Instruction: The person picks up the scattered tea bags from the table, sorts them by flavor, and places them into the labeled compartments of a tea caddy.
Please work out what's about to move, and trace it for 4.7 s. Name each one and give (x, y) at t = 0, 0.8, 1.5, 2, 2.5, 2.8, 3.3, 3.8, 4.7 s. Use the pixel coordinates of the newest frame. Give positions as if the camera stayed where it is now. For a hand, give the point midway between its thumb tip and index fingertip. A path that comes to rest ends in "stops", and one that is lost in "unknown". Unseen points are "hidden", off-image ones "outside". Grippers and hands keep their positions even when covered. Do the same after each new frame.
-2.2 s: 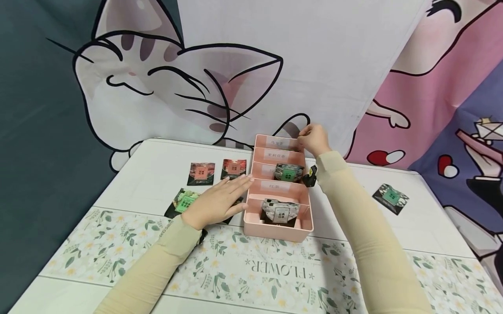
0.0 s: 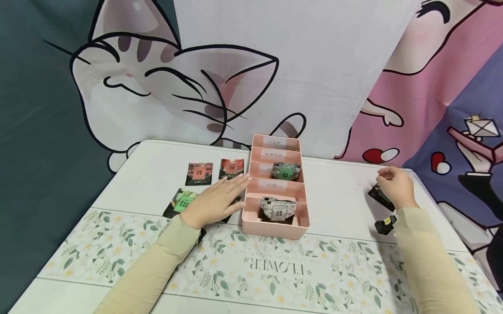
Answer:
dark green floral tea bag: (382, 195) (384, 194) (384, 195) (377, 189) (370, 181) (366, 179) (359, 174) (345, 165) (320, 146)
right hand: (380, 175) (391, 187) (395, 187) (393, 181) (380, 173) (375, 170) (369, 163) (358, 154) (333, 134)

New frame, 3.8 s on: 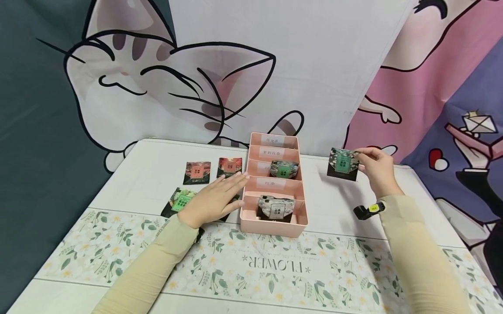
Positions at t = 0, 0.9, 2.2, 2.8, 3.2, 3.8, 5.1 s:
dark green floral tea bag: (343, 163) (318, 144) (285, 147) (285, 154) stops
right hand: (356, 152) (331, 132) (297, 141) (303, 145) (306, 150) (314, 157) (296, 184)

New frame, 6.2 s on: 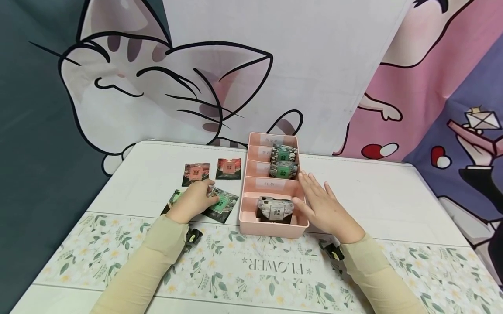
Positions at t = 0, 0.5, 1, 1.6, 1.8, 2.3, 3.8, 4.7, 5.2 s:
green and gray tea bag: (221, 204) (222, 205) (223, 204) (224, 201) (223, 197) (220, 188) (251, 155) (279, 154) (284, 163)
left hand: (215, 191) (216, 193) (216, 190) (215, 184) (213, 181) (209, 172) (235, 140) (267, 142) (271, 152)

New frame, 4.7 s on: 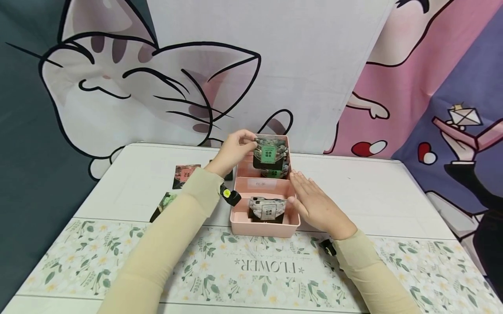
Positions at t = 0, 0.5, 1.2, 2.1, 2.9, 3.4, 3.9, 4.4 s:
green and gray tea bag: (269, 154) (275, 163) (275, 171) stops
lime green tea bag: (162, 206) (162, 206) (162, 206) (162, 206) (173, 210) (175, 210) (174, 209) (176, 200)
left hand: (257, 142) (262, 152) (249, 150) (195, 172) (170, 197) (169, 201) (169, 194) (172, 183)

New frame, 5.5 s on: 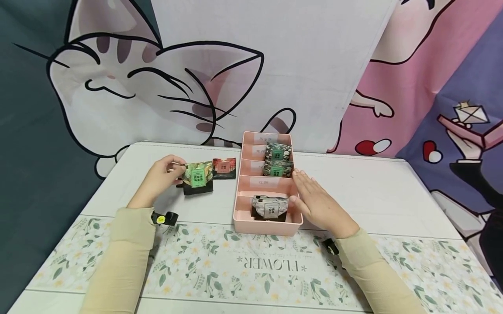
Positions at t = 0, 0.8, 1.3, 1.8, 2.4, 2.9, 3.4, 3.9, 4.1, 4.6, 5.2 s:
lime green tea bag: (198, 177) (214, 153) (237, 128) (260, 127) (268, 136) hidden hidden hidden hidden hidden hidden
left hand: (183, 166) (199, 141) (221, 119) (247, 117) (259, 129) (254, 131) (232, 132) (199, 143) (189, 149) (175, 163) (178, 172)

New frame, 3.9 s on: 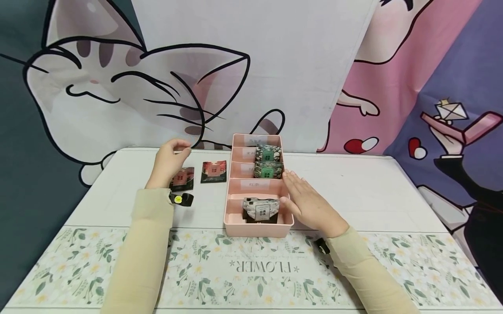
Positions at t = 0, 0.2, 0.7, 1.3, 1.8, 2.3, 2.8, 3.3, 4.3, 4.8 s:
pink and black tea bag: (182, 179) (182, 179) (182, 179) (180, 179) (178, 178) (181, 174) (189, 167) (198, 162) (230, 167) (246, 169)
left hand: (187, 146) (177, 153) (163, 167) (167, 176) (164, 175) (168, 169) (175, 164) (184, 156) (218, 154) (234, 160)

